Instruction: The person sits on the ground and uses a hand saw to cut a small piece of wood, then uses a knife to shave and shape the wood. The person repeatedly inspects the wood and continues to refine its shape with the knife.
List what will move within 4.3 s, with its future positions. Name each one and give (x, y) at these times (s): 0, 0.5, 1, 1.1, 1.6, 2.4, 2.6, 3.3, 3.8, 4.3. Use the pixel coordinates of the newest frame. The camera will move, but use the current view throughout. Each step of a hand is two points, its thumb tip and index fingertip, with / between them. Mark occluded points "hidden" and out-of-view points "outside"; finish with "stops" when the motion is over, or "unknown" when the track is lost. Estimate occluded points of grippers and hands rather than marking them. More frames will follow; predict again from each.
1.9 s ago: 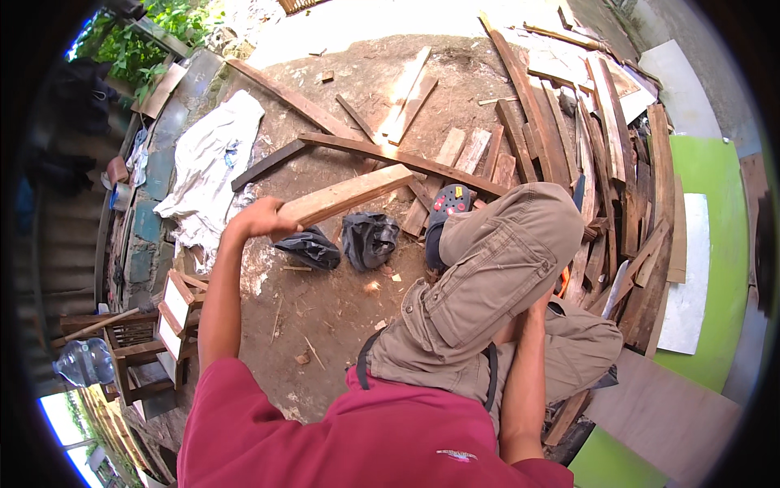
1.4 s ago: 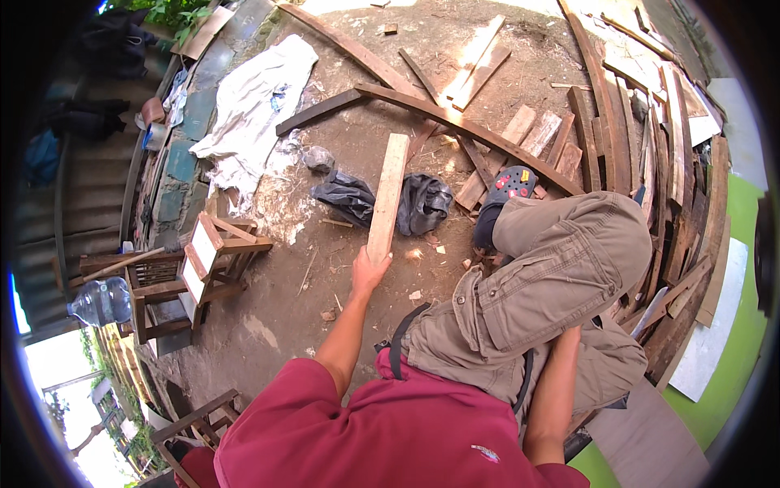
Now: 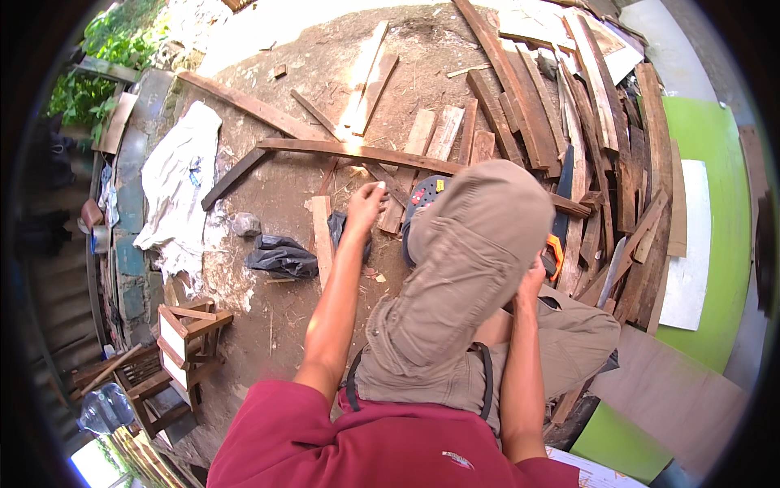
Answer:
thick rough brown wooden plank: (444, 138) (444, 138) (444, 138) (444, 138) (424, 143) (457, 16) (480, 38) (595, 298) (574, 295) (551, 266)
left hand: (382, 182)/(382, 183) (421, 69)/(406, 53) (374, 93)/(359, 87) (372, 110)/(357, 99) (348, 119)/(338, 102) (369, 85)/(351, 78) (436, 80)/(412, 65) (466, 160)/(448, 144) (448, 207)/(445, 176) (458, 195)/(467, 173)
right hand: (518, 250)/(512, 259) (511, 232)/(509, 234) (472, 140)/(475, 146) (455, 132)/(467, 139) (439, 127)/(472, 129) (505, 20)/(533, 8) (531, 80)/(555, 47) (571, 255)/(600, 255) (548, 290)/(577, 277) (539, 288)/(569, 271)

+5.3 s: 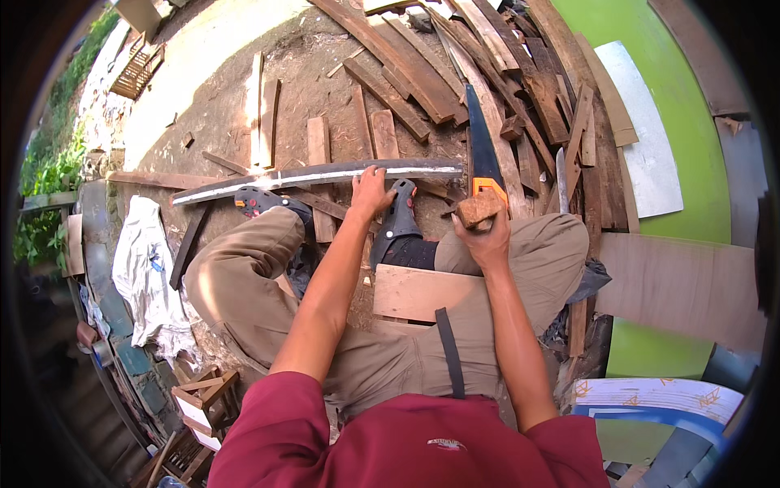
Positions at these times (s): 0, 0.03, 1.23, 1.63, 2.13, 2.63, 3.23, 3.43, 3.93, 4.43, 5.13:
thick rough brown wooden plank: (475, 210) (478, 206) (516, 177) (527, 178) (550, 164) (513, 216) (525, 186) (528, 176) (530, 172) (527, 170) (490, 128)
left hand: (391, 192)/(380, 169) (399, 195)/(388, 173) (449, 239)/(440, 225) (416, 172)/(410, 171) (499, 200)/(491, 178) (435, 163)/(423, 154) (460, 168)/(466, 163) (455, 170)/(459, 162) (455, 165)/(466, 159) (458, 166)/(468, 161) (437, 163)/(421, 150)
right hand: (458, 220)/(489, 191) (457, 217)/(488, 189) (555, 176)/(565, 188) (554, 171)/(572, 178) (554, 158)/(573, 159) (516, 189)/(488, 199) (508, 148)/(487, 170) (508, 141)/(487, 162) (505, 133)/(488, 159) (508, 118)/(480, 144) (500, 142)/(529, 116)

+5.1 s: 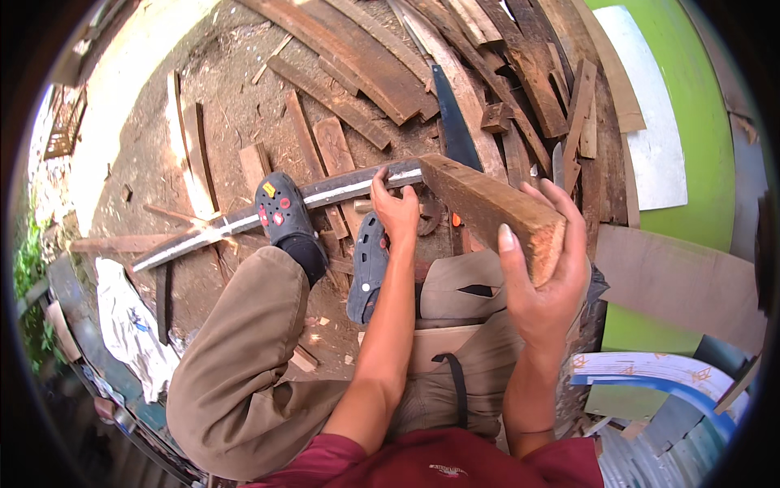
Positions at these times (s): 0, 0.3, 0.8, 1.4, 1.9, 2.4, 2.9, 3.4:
thick rough brown wooden plank: (490, 207) (424, 209) (353, 183) (332, 170) (333, 178) (329, 188) (322, 185) (383, 191)
left hand: (408, 184)/(385, 168) (428, 201)/(404, 161) (405, 182)/(399, 154) (400, 188)/(397, 175) (397, 182)/(394, 170) (393, 182)/(386, 172) (380, 181)/(368, 178) (406, 183)/(392, 169)
right hand: (506, 235)/(549, 185) (442, 241)/(530, 162) (441, 211)/(482, 183) (415, 217)/(435, 201) (410, 223)/(428, 207) (409, 222)/(426, 208) (410, 219)/(426, 208) (442, 203)/(460, 202)

